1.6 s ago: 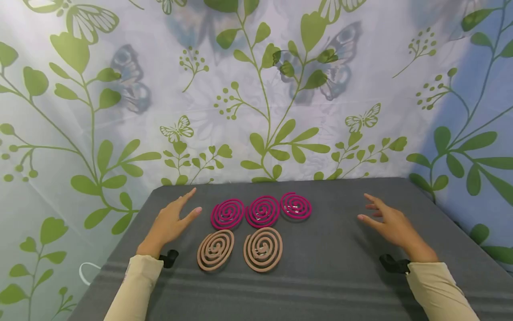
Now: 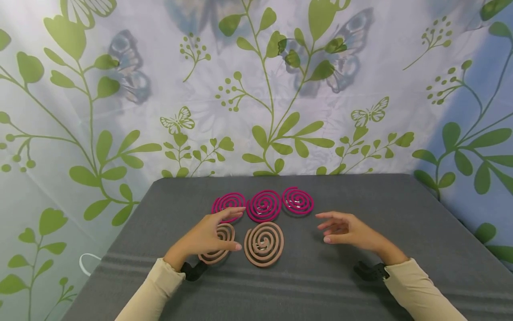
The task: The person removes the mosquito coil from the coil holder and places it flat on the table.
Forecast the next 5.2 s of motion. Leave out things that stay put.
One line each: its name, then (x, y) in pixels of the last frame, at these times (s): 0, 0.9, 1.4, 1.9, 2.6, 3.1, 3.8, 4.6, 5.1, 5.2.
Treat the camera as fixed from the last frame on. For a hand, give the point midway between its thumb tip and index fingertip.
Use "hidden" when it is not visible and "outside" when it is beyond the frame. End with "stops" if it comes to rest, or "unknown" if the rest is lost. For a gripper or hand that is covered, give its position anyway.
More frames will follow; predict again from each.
tan mosquito coil: (264, 244) (264, 244) (264, 244) (264, 243) (262, 244) (263, 238) (271, 226) (287, 219) (302, 214) (306, 213)
left hand: (247, 228) (255, 238) (253, 241) (251, 242) (251, 242) (251, 237) (259, 223) (275, 218) (289, 214) (294, 213)
right hand: (325, 228) (303, 231) (291, 234) (281, 237) (281, 242) (283, 237) (291, 224) (308, 217) (321, 213) (324, 212)

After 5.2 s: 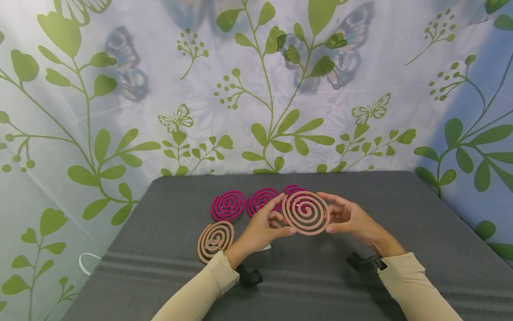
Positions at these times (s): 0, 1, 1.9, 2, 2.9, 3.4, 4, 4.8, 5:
tan mosquito coil: (306, 212) (329, 206) (339, 207) stops
left hand: (293, 212) (320, 207) (331, 208) (331, 209) (334, 207) (334, 210) (333, 211) (341, 206) (345, 204)
right hand: (324, 210) (346, 205) (361, 209) (361, 208) (362, 209) (361, 211) (361, 210) (369, 201) (366, 201)

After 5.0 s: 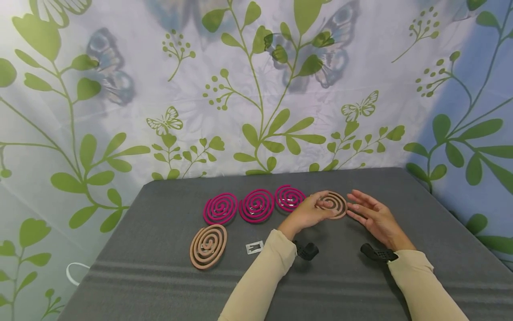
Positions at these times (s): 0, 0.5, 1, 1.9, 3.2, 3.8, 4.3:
left hand: (337, 202) (334, 191) (325, 187) (266, 220) (198, 223) (195, 235) (197, 240)
right hand: (357, 198) (352, 193) (343, 189) (310, 212) (266, 230) (249, 231) (237, 237)

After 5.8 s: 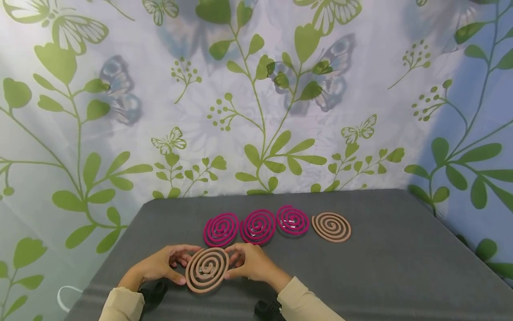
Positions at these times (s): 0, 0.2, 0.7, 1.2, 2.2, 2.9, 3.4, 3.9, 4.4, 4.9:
tan mosquito coil: (207, 269) (207, 268) (209, 260) (218, 251) (246, 247) (270, 246) (290, 244) (307, 240) (323, 236) (333, 233)
left hand: (194, 265) (196, 264) (199, 255) (205, 247) (231, 245) (257, 244) (279, 243) (296, 237) (312, 235) (322, 231)
right hand: (227, 267) (227, 266) (229, 255) (239, 246) (266, 241) (289, 242) (310, 240) (326, 235) (341, 234) (351, 232)

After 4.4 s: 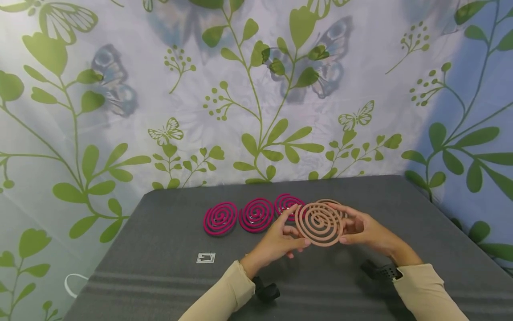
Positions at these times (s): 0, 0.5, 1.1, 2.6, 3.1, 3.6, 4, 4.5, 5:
tan mosquito coil: (319, 224) (329, 220) (342, 220) (364, 215) (366, 213) stops
left hand: (309, 223) (319, 219) (331, 218) (354, 213) (354, 210) (351, 209) (353, 210) (355, 215) (364, 216)
right hand: (337, 221) (346, 219) (359, 219) (383, 218) (386, 218) (388, 217) (390, 216) (389, 218) (387, 219)

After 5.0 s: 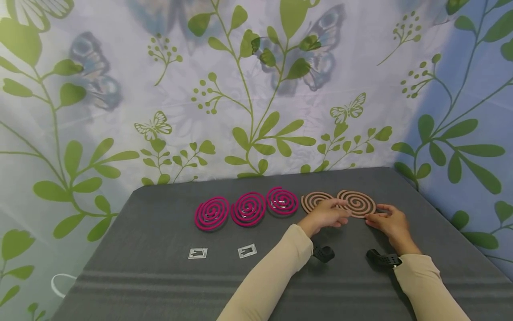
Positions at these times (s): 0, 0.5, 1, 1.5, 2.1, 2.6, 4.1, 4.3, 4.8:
left hand: (355, 209) (350, 204) (330, 200) (303, 192) (281, 184) (274, 188) (269, 199) stops
right hand: (377, 212) (367, 209) (357, 204) (341, 201) (323, 201) (311, 203) (299, 204) stops

